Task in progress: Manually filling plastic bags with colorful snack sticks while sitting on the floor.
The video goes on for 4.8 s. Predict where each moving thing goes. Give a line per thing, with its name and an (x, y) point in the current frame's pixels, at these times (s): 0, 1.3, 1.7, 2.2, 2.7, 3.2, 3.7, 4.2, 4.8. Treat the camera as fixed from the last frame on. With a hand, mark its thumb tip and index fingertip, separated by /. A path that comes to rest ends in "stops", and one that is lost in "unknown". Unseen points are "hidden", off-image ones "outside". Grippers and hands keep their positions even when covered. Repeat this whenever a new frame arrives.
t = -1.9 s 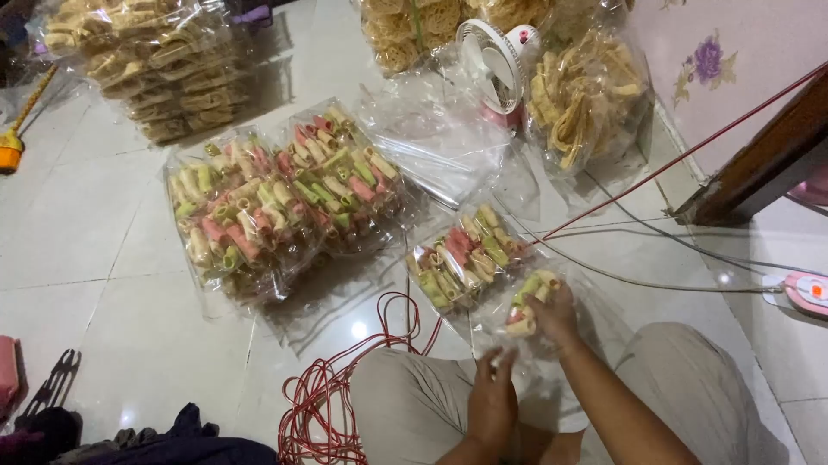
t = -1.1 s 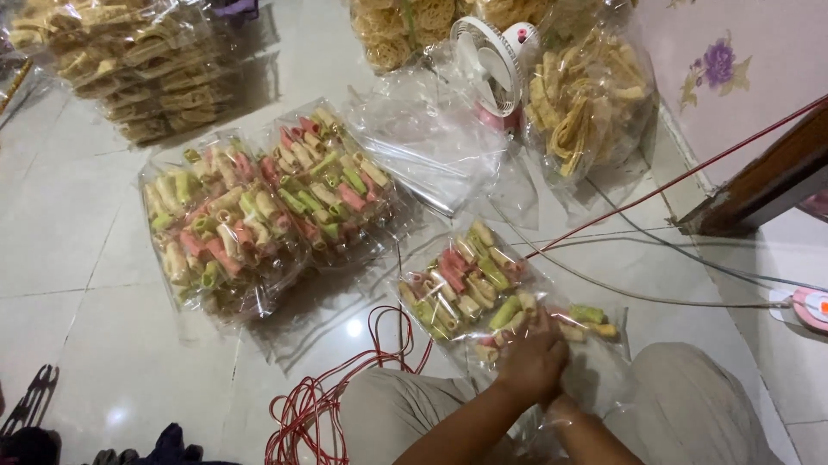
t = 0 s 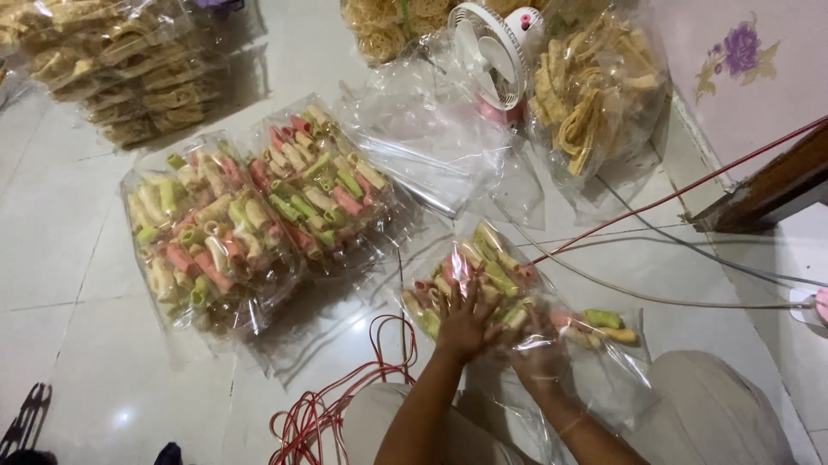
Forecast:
small packet of mostly green and cream snack sticks: (512, 319) (511, 314) (511, 315) (510, 312) (509, 308) (510, 311) (508, 309) (510, 304) (487, 313)
left hand: (507, 325)/(502, 290) (515, 332)/(503, 289) (513, 350)/(506, 310) (509, 345)/(504, 309) (512, 345)/(499, 303) (513, 342)/(496, 297) (520, 334)/(511, 296) (523, 339)/(516, 298) (498, 321)/(493, 285)
right hand: (498, 349)/(529, 304) (541, 319)/(553, 293) (530, 304)/(530, 295) (529, 295)/(538, 286) (527, 310)/(544, 282) (522, 319)/(539, 295) (523, 320)/(535, 290) (522, 321)/(541, 291) (659, 349)/(648, 341)

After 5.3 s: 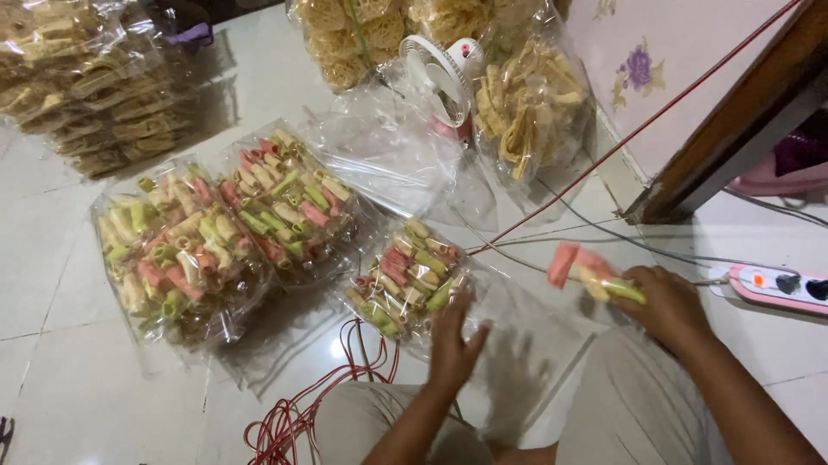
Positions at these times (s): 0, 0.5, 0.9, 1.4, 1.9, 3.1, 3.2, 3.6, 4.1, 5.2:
small packet of mostly green and cream snack sticks: (442, 296) (442, 296) (442, 296) (442, 296) (442, 296) (442, 296) (442, 296) (442, 296) (442, 296) (465, 296)
small packet of pink, green and cream snack sticks: (593, 276) (526, 387) (531, 401) (622, 358) (541, 391) (476, 343) (483, 343) (481, 336) (494, 309) (521, 316)
left hand: (491, 327)/(472, 293) (524, 391)/(502, 340) (519, 425)/(492, 352) (524, 417)/(514, 385) (483, 378)/(489, 346) (494, 406)/(504, 372) (498, 406)/(508, 372) (505, 408)/(512, 370) (508, 412)/(517, 377) (452, 316)/(447, 291)
right hand: (614, 310)/(623, 284) (559, 453)/(582, 368) (542, 443)/(538, 396) (608, 402)/(614, 377) (573, 419)/(576, 402) (500, 367)/(498, 341) (506, 365)/(504, 336) (487, 359)/(489, 335) (498, 339)/(502, 308) (506, 322)/(493, 302)

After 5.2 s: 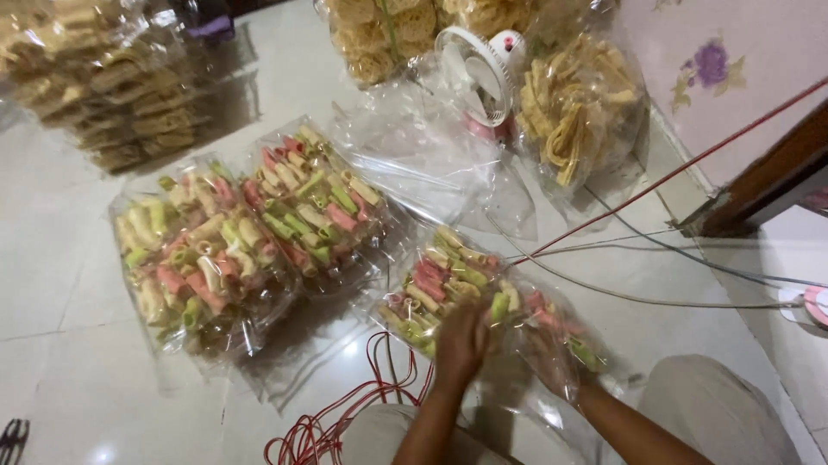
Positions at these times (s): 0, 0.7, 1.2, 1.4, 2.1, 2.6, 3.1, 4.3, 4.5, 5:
large clear bag partly filled with snack sticks: (481, 323) (479, 302) (483, 307) (486, 309) (480, 303) (484, 304) (489, 315) (504, 303) stops
small packet of mostly green and cream snack sticks: (502, 307) (488, 288) (495, 291) stops
small packet of pink, green and cream snack sticks: (560, 328) (560, 328) (560, 328) (560, 328) (537, 286) (539, 285) (542, 307) (553, 277) (548, 279) (545, 278)
left hand: (488, 329)/(483, 301) (492, 289)/(482, 264) (502, 295)/(485, 268) (506, 303)/(485, 267) (506, 306)/(483, 263) (505, 310)/(489, 267) (623, 362)/(628, 345) (476, 309)/(462, 282) (481, 310)/(466, 284) (492, 315)/(471, 285)
right hand: (545, 335)/(529, 312) (501, 319)/(512, 302) (523, 311)/(513, 307) (517, 331)/(517, 308) (561, 308)/(545, 291) (547, 306)/(546, 303) (550, 324)/(543, 307) (578, 292)/(555, 281) (575, 326)/(548, 310) (520, 356)/(506, 345)

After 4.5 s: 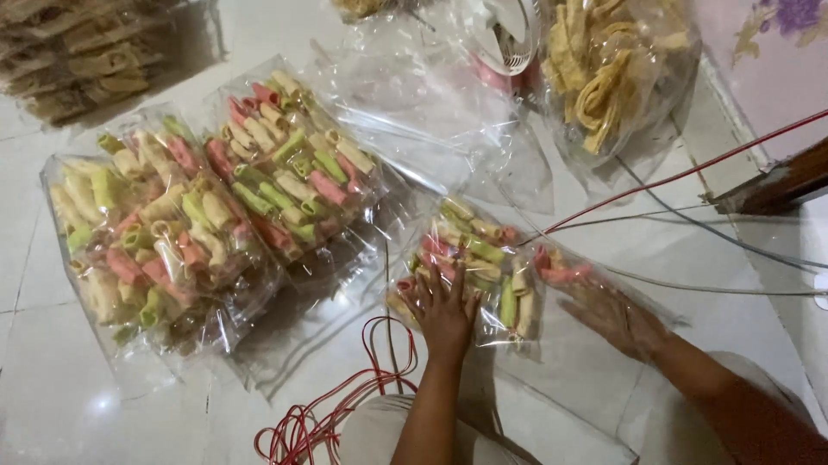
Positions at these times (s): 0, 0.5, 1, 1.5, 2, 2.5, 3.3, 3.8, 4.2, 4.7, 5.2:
small packet of pink, green and cream snack sticks: hidden hidden (782, 285) (782, 285) (671, 321) (614, 324) (561, 299) (550, 297) (554, 295) (550, 299) (575, 296)
left hand: (480, 297)/(464, 268) (493, 303)/(470, 269) (505, 308)/(496, 275) (501, 305)/(491, 268) (499, 303)/(485, 268) (506, 300)/(491, 265) (507, 303)/(495, 272) (628, 346)/(628, 329) (646, 373)/(655, 362) (653, 376)/(665, 351) (572, 307)/(576, 270)
right hand: (585, 314)/(556, 298) (521, 344)/(506, 332) (581, 321)/(565, 298) (619, 332)/(592, 324) (689, 339)/(689, 313) (634, 346)/(636, 314) (581, 321)/(566, 293) (625, 310)/(609, 319) (604, 313)/(600, 316) (591, 326)/(590, 314) (588, 318)/(602, 283)

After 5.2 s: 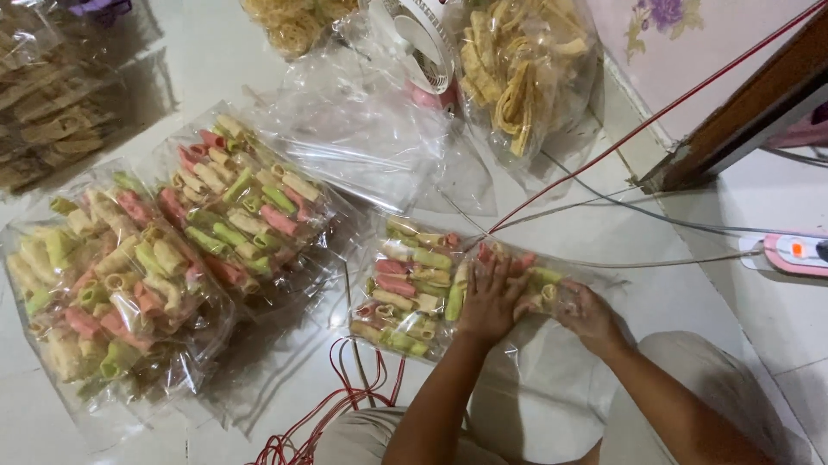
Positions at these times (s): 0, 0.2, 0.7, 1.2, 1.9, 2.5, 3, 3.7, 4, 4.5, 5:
large clear bag partly filled with snack sticks: (472, 297) (475, 301) (470, 300) (474, 301) (468, 302) (470, 305) (468, 302) (463, 301) (459, 296) stops
small packet of pink, green and cream snack sticks: (537, 296) (539, 298) (535, 299) (535, 299) (531, 295) (518, 295) (518, 295) (518, 295) (518, 295) (503, 301) (501, 302)
left hand: (533, 307)/(532, 271) (536, 312)/(532, 277) (529, 312)/(527, 277) (531, 313)/(530, 278) (525, 299)/(519, 262) (527, 301)/(522, 265) (526, 300)/(526, 269) (388, 345)/(358, 329) (381, 320)/(353, 302) (422, 351)/(390, 350) (412, 358)/(379, 344)
right hand: (557, 317)/(566, 280) (576, 280)/(571, 280) (553, 313)/(562, 278) (549, 313)/(562, 276) (561, 280)/(563, 274) (560, 321)/(563, 309) (557, 305)/(555, 307) (533, 331)/(517, 320) (517, 354)/(501, 334) (498, 349)/(494, 313) (520, 331)/(491, 307)

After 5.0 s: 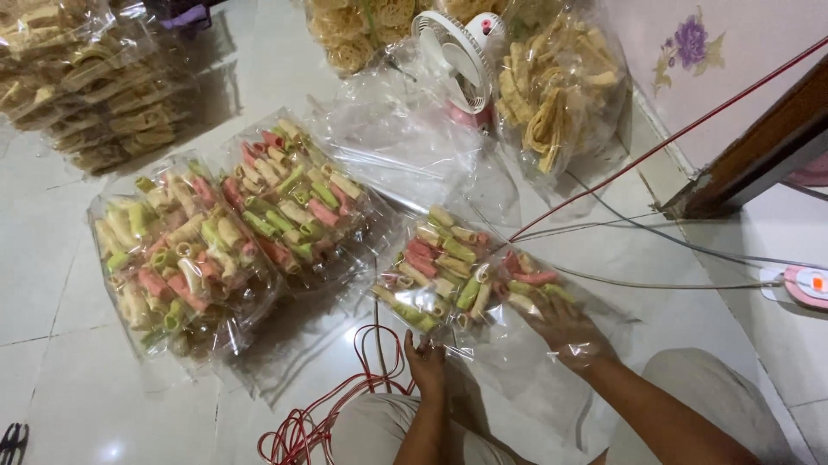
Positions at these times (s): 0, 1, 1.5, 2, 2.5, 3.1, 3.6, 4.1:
left hand: (439, 348)/(409, 331) (491, 360)/(469, 334) (584, 392)/(612, 356) (598, 399)/(618, 364) (600, 391)/(595, 345) (500, 365)/(487, 329) (492, 356)/(474, 320) (451, 315)/(435, 290)
right hand: (547, 330)/(520, 304) (543, 334)/(518, 321) (553, 345)/(526, 320) (562, 347)/(534, 317) (570, 360)/(547, 335) (570, 367)/(542, 336) (536, 321)/(529, 291) (536, 330)/(508, 307)

